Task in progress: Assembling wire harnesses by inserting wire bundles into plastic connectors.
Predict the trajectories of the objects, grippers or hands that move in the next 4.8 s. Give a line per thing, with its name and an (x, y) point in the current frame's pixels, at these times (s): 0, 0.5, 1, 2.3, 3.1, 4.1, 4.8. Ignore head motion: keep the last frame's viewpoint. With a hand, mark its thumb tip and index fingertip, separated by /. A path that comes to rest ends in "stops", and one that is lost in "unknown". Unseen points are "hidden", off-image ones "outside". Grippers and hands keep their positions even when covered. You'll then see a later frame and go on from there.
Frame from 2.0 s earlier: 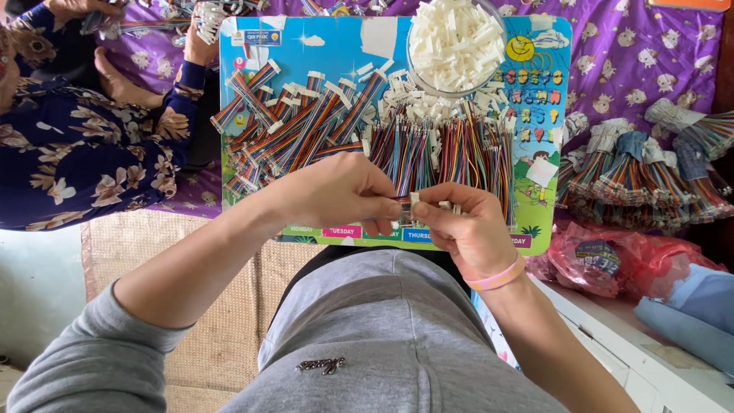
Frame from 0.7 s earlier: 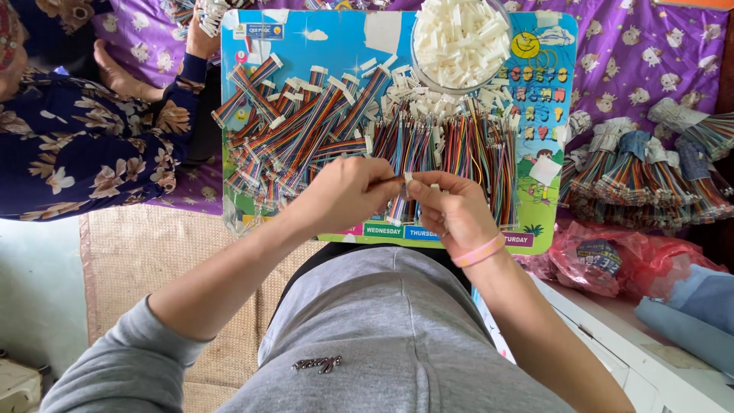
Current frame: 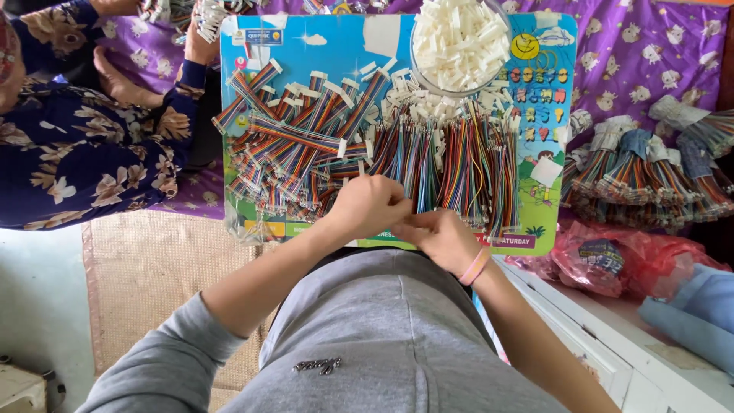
multicolored wire bundle: hidden (407, 167) (420, 137) (390, 222) (379, 220) (380, 229) (380, 227)
handful of white connectors: (439, 229) (441, 256) (451, 251) (462, 205) hidden (458, 177) (458, 181)
left hand: (408, 204)/(388, 215) (415, 197)/(419, 209) (432, 200)/(444, 199) (418, 192)/(404, 209) (410, 187)/(406, 203) (414, 190)/(412, 208) (418, 192)/(413, 208)
right hand: (392, 231)/(399, 229) (406, 230)/(408, 247) (420, 213)/(419, 223) (428, 156)/(416, 160) (423, 163)/(417, 166) (423, 172)/(419, 173) (421, 164)/(419, 183)

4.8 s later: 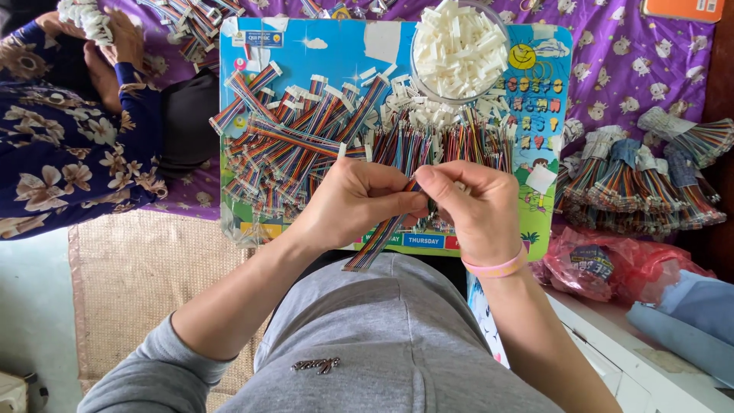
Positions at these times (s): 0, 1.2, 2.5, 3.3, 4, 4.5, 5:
multicolored wire bundle: (383, 232) (385, 238) (365, 220) (356, 226) (346, 220) (346, 224) (341, 227)
white plastic connector: hidden hidden (434, 175) (444, 156) stops
handful of white connectors: (461, 187) hidden (437, 222) (444, 204) (456, 202) (454, 204) (452, 211)
left hand: (422, 197)/(416, 213) (433, 209)/(427, 223) (404, 196)/(408, 205) (404, 220)/(410, 223) (397, 212)/(400, 216) (393, 211)/(399, 218) (389, 214)/(394, 223)
right hand: (425, 169)/(422, 188) (424, 182)/(413, 178) (414, 178)/(411, 180) (419, 208)/(408, 196) (425, 204)/(413, 187) (419, 207)/(414, 197) (413, 213)/(411, 205)

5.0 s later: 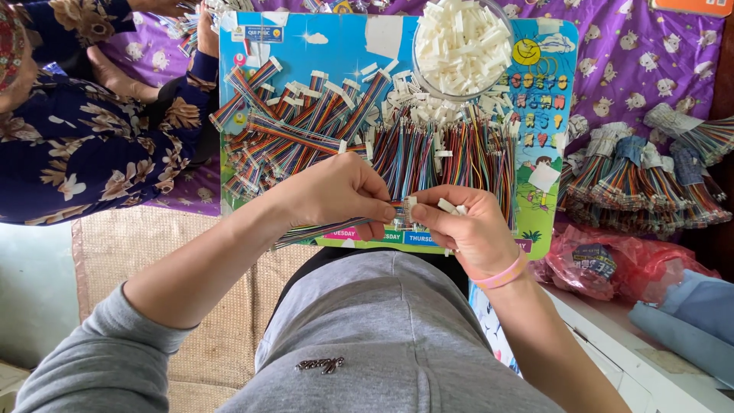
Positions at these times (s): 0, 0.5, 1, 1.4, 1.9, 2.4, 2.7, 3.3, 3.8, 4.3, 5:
multicolored wire bundle: (339, 225) (338, 228) (341, 222) (389, 210) (356, 224) (391, 200) (392, 196) (393, 202) (373, 204) stops
handful of white connectors: (452, 209) (445, 207) (444, 206) (441, 208) (441, 208) (439, 206) (441, 206) (436, 205) (440, 209) (441, 206) (434, 210)
left hand: (388, 212)/(393, 221) (388, 208)/(393, 219) (386, 202)/(396, 222) (384, 201)/(378, 210) (385, 201)/(387, 216) (386, 197)/(377, 210) (394, 194)/(383, 207) (395, 201)/(382, 212) (386, 211)/(383, 220) (391, 209)/(385, 216) (383, 207)/(379, 221)

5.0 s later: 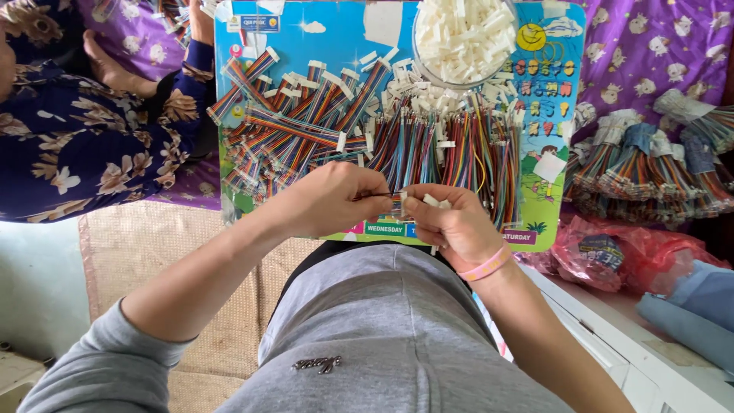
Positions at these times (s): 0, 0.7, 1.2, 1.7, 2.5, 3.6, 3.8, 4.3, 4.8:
multicolored wire bundle: (378, 196) (369, 203) (392, 204) (394, 209) (375, 249) (348, 239) (345, 224) (306, 70) (306, 70)
white plastic connector: (404, 200) (418, 191) (424, 192) (417, 197) (423, 182) (413, 188) (410, 177) (310, 28) (310, 28)
handful of white connectors: (437, 203) (450, 193) (457, 195) (452, 196) hidden hidden hidden (485, 203) (443, 253)
left hand: (385, 200)/(381, 215) (391, 166)/(401, 167) (401, 187)/(411, 192) (400, 190)/(410, 193) (402, 194)/(408, 204) (398, 189)/(387, 200) (388, 176)/(388, 186) (409, 216)/(384, 215) (404, 188)/(401, 211)
right hand: (406, 204)/(403, 194) (420, 192)/(414, 183) (428, 196)/(420, 187) (418, 201)/(415, 192) (427, 186)/(421, 193) (417, 200)/(410, 200) (418, 191)/(408, 192) (469, 163)/(458, 158) (427, 204)/(422, 213)

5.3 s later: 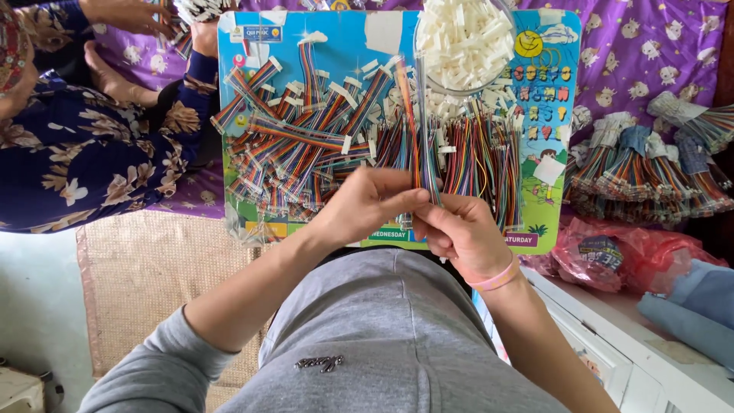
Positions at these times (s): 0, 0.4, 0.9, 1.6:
multicolored wire bundle: (417, 135) (410, 140) (394, 168) (394, 228)
left hand: (419, 192)/(417, 214) (426, 166)/(435, 183) (399, 112)/(415, 121) (432, 201)/(431, 210)
right hand: (420, 206)/(418, 222) (410, 218)/(412, 238) (411, 233)/(407, 244) (444, 164)/(455, 205)

